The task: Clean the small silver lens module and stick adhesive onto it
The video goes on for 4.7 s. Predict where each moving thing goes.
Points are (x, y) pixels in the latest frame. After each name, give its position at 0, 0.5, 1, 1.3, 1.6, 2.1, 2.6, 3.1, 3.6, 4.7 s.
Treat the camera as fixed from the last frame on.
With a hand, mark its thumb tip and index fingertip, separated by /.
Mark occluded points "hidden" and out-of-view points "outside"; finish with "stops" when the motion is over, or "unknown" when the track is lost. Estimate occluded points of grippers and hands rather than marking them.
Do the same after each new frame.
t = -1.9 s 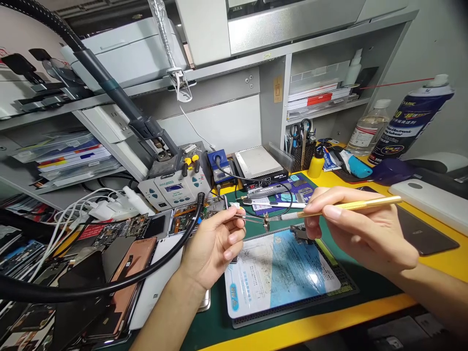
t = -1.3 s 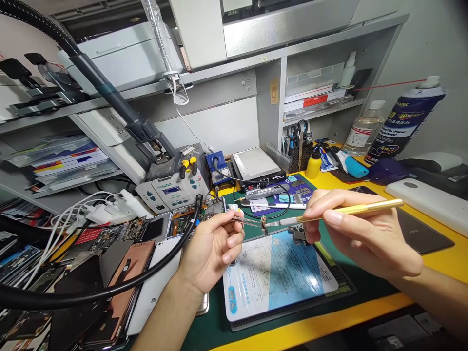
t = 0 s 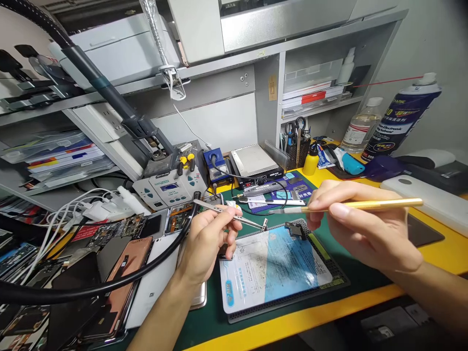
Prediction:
gold-handled craft knife: (344, 206) (342, 204) (318, 208) (299, 217) (299, 208) (321, 178) (332, 169) (331, 174) (299, 195) (319, 162)
metal tweezers: (228, 214) (238, 227) (238, 231) (239, 232) (240, 231) (218, 207) (254, 212) (259, 221) stops
small silver lens module: (265, 225) (264, 247) (261, 252) (262, 253) (265, 254) stops
left hand: (235, 208)/(241, 215) (255, 232)/(256, 247) (247, 239)/(262, 251) (246, 235)/(258, 250) (253, 234)/(260, 248) (235, 211)/(235, 208) (263, 217)/(264, 215) (254, 226)/(256, 220) (269, 264)/(265, 254) (233, 221)/(230, 228)
right hand: (331, 208)/(316, 215) (321, 205)/(308, 209) (303, 210)/(293, 217) (286, 220)/(282, 230) (287, 214)/(282, 221) (310, 177)/(302, 184) (321, 168)/(310, 174) (323, 171)/(314, 178) (292, 199)/(291, 210) (309, 154)/(304, 165)

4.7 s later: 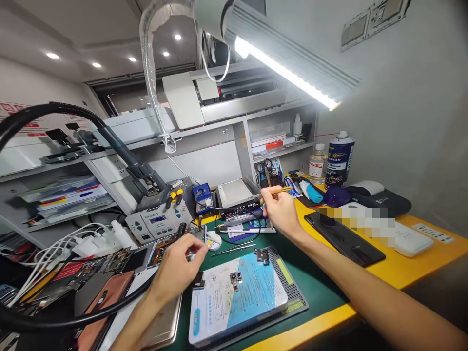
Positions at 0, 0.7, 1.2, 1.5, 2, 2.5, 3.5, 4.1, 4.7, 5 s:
gold-handled craft knife: (271, 194) (267, 200) (253, 216) (250, 224) (243, 235) (233, 243) hidden hidden hidden hidden
white cleaning cloth: (213, 237) (216, 232) (200, 231) (198, 234) (196, 235) (209, 242) (217, 234) (220, 249) (216, 239) (215, 238)
left hand: (206, 247)/(204, 255) (225, 232)/(224, 227) (199, 221)/(201, 219) (193, 225)/(193, 225) (196, 225)/(193, 229) (203, 231)/(202, 233) (203, 232)/(203, 236) (206, 231)/(206, 226) (218, 240)/(224, 240) (214, 235)/(217, 247)
right hand: (262, 188)/(262, 197) (256, 198)/(258, 206) (244, 225)/(242, 225) (243, 231)/(240, 229) (255, 236)/(260, 236) (229, 230)/(235, 232) (222, 225)/(229, 229) (216, 248)/(222, 255) (212, 239)/(212, 242) (215, 238)/(220, 240)

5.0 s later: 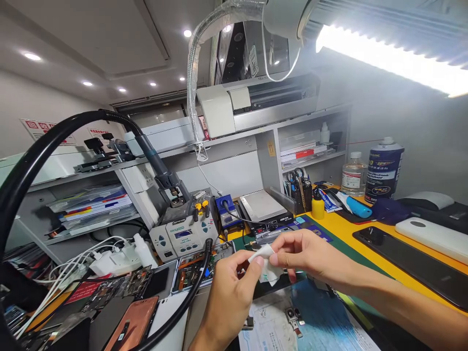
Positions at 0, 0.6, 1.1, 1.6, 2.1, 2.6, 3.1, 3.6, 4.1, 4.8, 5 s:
white cleaning cloth: (264, 259) (267, 261) (271, 264) (269, 262) (269, 258) (270, 257) (270, 255) (268, 256) (259, 259) (276, 233) (276, 236)
left hand: (268, 257)/(270, 272) (268, 259)/(270, 261) (255, 265)/(269, 270) (265, 261)/(266, 268) (272, 272)/(273, 267) (274, 263)/(278, 265) (271, 259)/(272, 266) (273, 262)/(270, 270) (263, 260)/(265, 275) (296, 323)/(288, 311) (292, 320)/(289, 317)
right hand: (270, 261)/(270, 263) (269, 257)/(264, 259) (279, 253)/(264, 250) (274, 264)/(269, 271) (269, 271)/(267, 267) (268, 267)/(268, 264) (271, 264)/(264, 261) (268, 259)/(263, 261) (272, 274)/(260, 260) (273, 234)/(277, 241) (271, 235)/(278, 243)

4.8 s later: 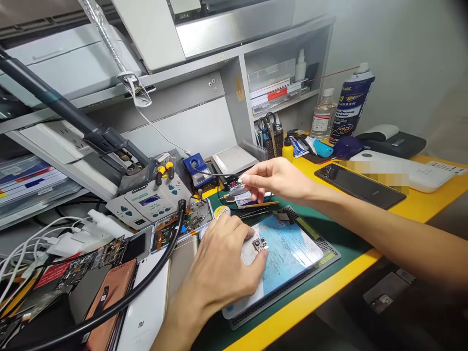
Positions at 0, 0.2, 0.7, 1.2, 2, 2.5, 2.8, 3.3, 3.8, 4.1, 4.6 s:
small silver lens module: (260, 245) (259, 244) (236, 214) (230, 206) (226, 201) (229, 201) (226, 203) stops
white cleaning cloth: (243, 180) (242, 184) (238, 191) (238, 190) (236, 197) (234, 203) (233, 203) stops
left hand: (262, 250)/(256, 243) (259, 248)/(257, 247) (236, 221)/(234, 213) (233, 213)/(233, 206) (226, 205)/(229, 202) (230, 206)/(234, 202) (226, 205)/(231, 204) (227, 204)/(233, 206) (232, 206)/(235, 206) (232, 208)/(236, 205) (234, 209)/(238, 204)
right hand: (239, 181)/(245, 188) (237, 183)/(246, 190) (237, 191)/(241, 199) (238, 194)/(238, 199) (235, 200)/(232, 206) (239, 206)/(239, 209) (240, 206)/(237, 209) (241, 206)/(238, 207) (239, 208)/(241, 212) (240, 208)/(240, 213) (241, 208)/(237, 210)

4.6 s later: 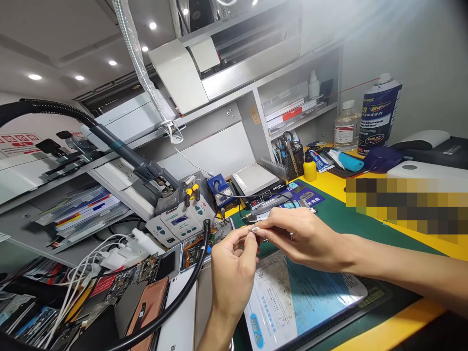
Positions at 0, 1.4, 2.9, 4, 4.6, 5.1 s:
left hand: (257, 232)/(261, 227) (263, 237)/(263, 226) (263, 238)/(268, 233) (262, 235)/(261, 227) stops

